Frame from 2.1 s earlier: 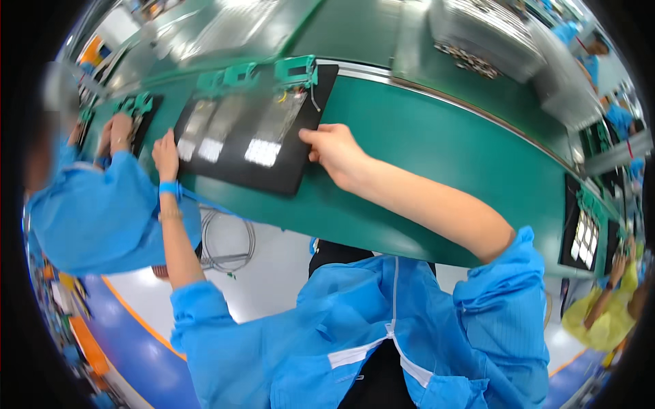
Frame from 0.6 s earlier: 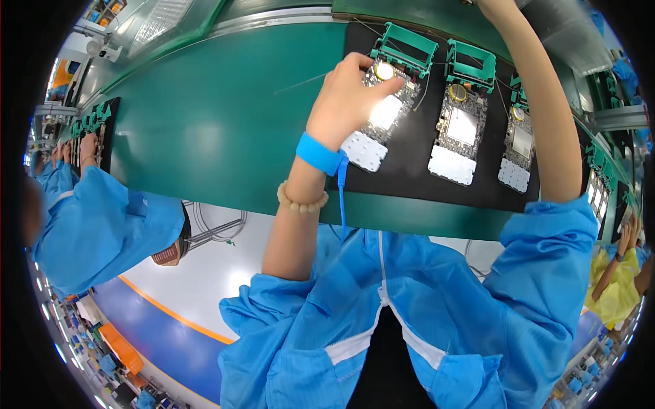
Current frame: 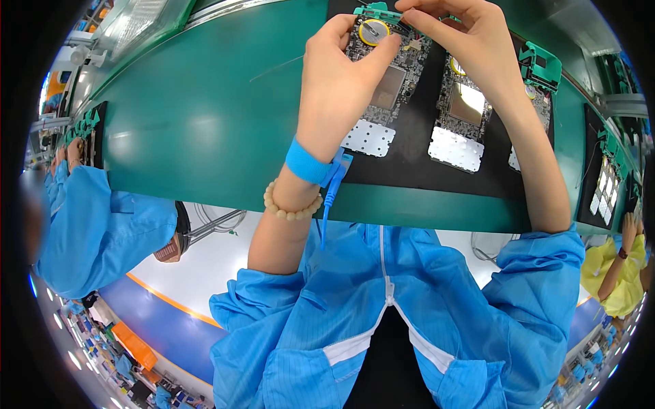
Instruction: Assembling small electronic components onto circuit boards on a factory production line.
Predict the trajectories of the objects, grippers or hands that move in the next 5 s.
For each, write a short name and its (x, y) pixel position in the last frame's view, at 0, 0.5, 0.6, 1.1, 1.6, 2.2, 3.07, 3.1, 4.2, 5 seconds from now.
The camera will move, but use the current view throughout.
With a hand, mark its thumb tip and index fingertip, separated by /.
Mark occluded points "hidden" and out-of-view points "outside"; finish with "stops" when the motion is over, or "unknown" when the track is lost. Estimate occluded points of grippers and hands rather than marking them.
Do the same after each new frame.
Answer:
circuit board with green bracket: (385, 87) (384, 82) (384, 82) (383, 84) (384, 83) (394, 86) (347, 78) stops
circuit board with green bracket: (467, 100) (467, 100) (467, 100) (467, 100) (467, 100) (467, 100) (467, 100) (467, 100) (454, 101) (445, 97)
small wired component: (399, 16) (396, 12) (396, 13) (395, 13) (391, 15) (405, 20) (373, 26) stops
left hand: (396, 36)/(382, 32) (397, 34)/(380, 23) (396, 34)/(380, 23) (394, 35)/(377, 26) (394, 32)/(377, 26) (399, 33)/(380, 36) (384, 57)/(356, 45) (408, 70)/(383, 58) (465, 60)/(443, 41) (458, 46)/(435, 29)
right hand: (408, 12)/(402, 7) (404, 10)/(399, 5) (404, 10)/(398, 5) (403, 12)/(397, 7) (407, 24)/(399, 7) (412, 29)/(400, 12) outside outside (482, 47)/(474, 36) (476, 48)/(471, 31)

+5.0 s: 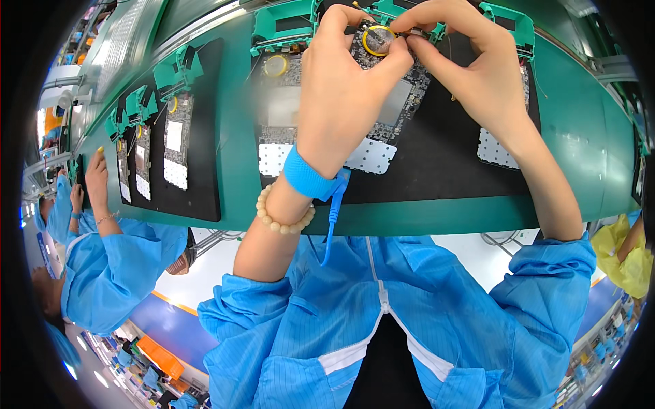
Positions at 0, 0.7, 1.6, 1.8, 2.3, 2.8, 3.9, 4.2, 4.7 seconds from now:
circuit board with green bracket: (391, 99) (400, 95) (377, 95) stops
circuit board with green bracket: (504, 107) (504, 107) (504, 107) (504, 107) (500, 91) (488, 95) (496, 102) stops
small wired component: (403, 36) (414, 55) (408, 51) (406, 49) (406, 49) (406, 49) hidden hidden hidden
small wired component: hidden outside (526, 75) (553, 87) (534, 36) (511, 35) stops
left hand: (400, 39)/(375, 25) (402, 69)/(371, 34) (521, 86)/(514, 67) (552, 97)/(548, 85) (505, 89)/(465, 56) (504, 56)/(477, 39) (508, 61)/(484, 43) stops
right hand: (414, 39)/(405, 21) outside (538, 78)/(525, 58) (558, 92)/(541, 67) (545, 34)/(529, 24) (518, 44)/(511, 30) unknown

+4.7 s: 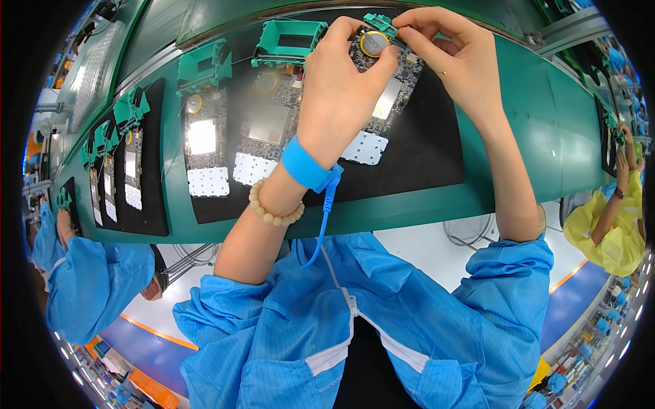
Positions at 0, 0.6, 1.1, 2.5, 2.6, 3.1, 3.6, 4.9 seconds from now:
black foam tray: (317, 115) (317, 115) (317, 115) (305, 116) (307, 116) (308, 115) (408, 126) (98, 194)
circuit board with green bracket: (204, 130) (204, 130) (204, 130) (208, 124) (210, 118) (222, 126) (346, 120) (103, 185)
circuit board with green bracket: (269, 117) (269, 117) (269, 117) (285, 113) (289, 110) (297, 120) (399, 126) (98, 199)
circuit board with green bracket: (383, 96) (380, 98) (382, 111) (391, 109) (391, 111) (399, 113) (469, 127) (92, 215)
black foam tray: (128, 167) (128, 167) (128, 167) (128, 167) (128, 167) (154, 169) (153, 158) (140, 162)
circuit board with green bracket: (94, 186) (94, 186) (94, 186) (94, 186) (94, 186) (105, 187) (111, 176) (112, 178)
circuit board with green bracket: (107, 176) (107, 176) (107, 176) (107, 176) (107, 176) (128, 173) (132, 169) (117, 173)
circuit board with green bracket: (133, 156) (133, 156) (133, 156) (133, 156) (133, 156) (166, 151) (166, 150) (120, 155)
small wired component: (396, 29) (397, 41) (397, 45) hidden hidden hidden hidden hidden
left hand: (393, 51)/(369, 40) (395, 50)/(376, 45) (395, 56)/(375, 47) (358, 205)/(350, 152) (236, 194)/(209, 163) (93, 209)/(92, 211) (98, 182)/(97, 176) (110, 174)/(103, 171)
right hand: (402, 33)/(398, 25) (406, 50)/(396, 37) (403, 57)/(389, 38) (451, 117)/(466, 96) (459, 119)/(472, 97) (441, 166)/(471, 136) (496, 161)/(512, 139) (149, 38)/(149, 34)

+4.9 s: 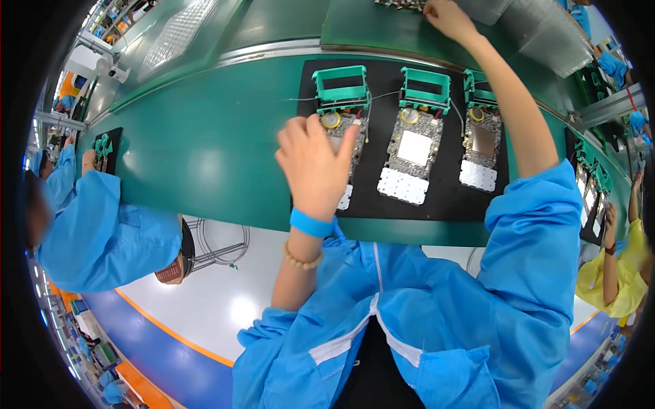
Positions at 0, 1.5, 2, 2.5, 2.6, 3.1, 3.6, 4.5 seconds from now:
circuit board with green bracket: (340, 141) (329, 129) (345, 141) (336, 143) (340, 142) (330, 140) stops
small wired component: (425, 9) (332, 70) (341, 92) (337, 99) stops
small wired component: hidden hidden hidden hidden hidden outside (430, 86) (443, 65)
left hand: (350, 132)/(318, 120) (329, 91)/(320, 88) (341, 98)/(330, 99) (336, 109)/(324, 107) (337, 109)/(324, 106) (417, 141)/(394, 123) (423, 117)/(393, 100) (417, 95)/(411, 91)
right hand: (432, 13)/(431, 9) (337, 71)/(332, 67) (350, 95)/(340, 84) (367, 45)/(354, 32) outside outside (437, 86)/(427, 79) (447, 69)/(440, 63)

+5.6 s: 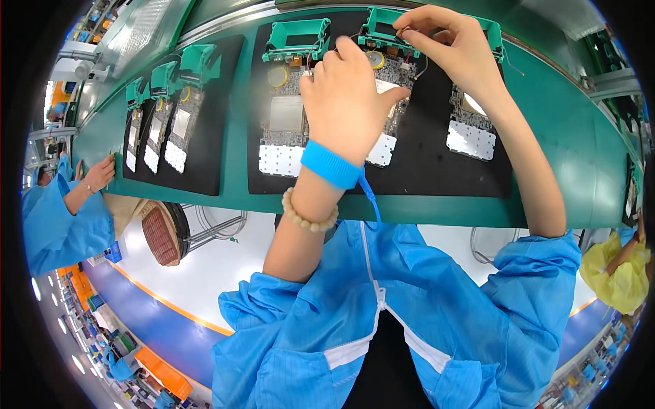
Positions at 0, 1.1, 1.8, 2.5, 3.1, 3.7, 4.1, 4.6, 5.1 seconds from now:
circuit board with green bracket: (387, 96) (387, 107) (385, 109) (386, 104) (283, 106) stops
circuit board with green bracket: (475, 100) (475, 100) (475, 100) (475, 100) (475, 100) (456, 90) (461, 97) stops
small wired component: (399, 32) (398, 38) (393, 51) (386, 61) hidden hidden hidden hidden hidden
small wired component: hidden hidden hidden outside outside (496, 45) (500, 50) (499, 50) (497, 56)
left hand: (394, 89)/(355, 62) (393, 56)/(384, 55) (391, 60)/(375, 56) (387, 74)/(370, 65) (425, 141)/(411, 128) (467, 76)/(433, 47) (471, 62)/(442, 47) stops
right hand: (408, 39)/(400, 30) (407, 40)/(399, 33) (407, 53)/(395, 42) (396, 21)/(371, 11) outside (487, 52)/(479, 42) (485, 50)/(477, 40) (485, 50)/(478, 42) (484, 55)/(476, 46)

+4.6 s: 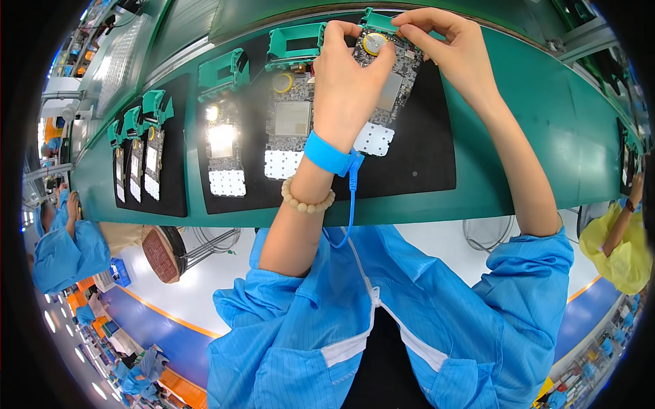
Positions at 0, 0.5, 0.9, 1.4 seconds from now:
small wired component: (396, 28) (391, 35) (400, 40) (401, 42)
right hand: (405, 30)/(397, 24) (402, 37)/(393, 30) (403, 44)/(394, 31) (399, 51)/(382, 31)

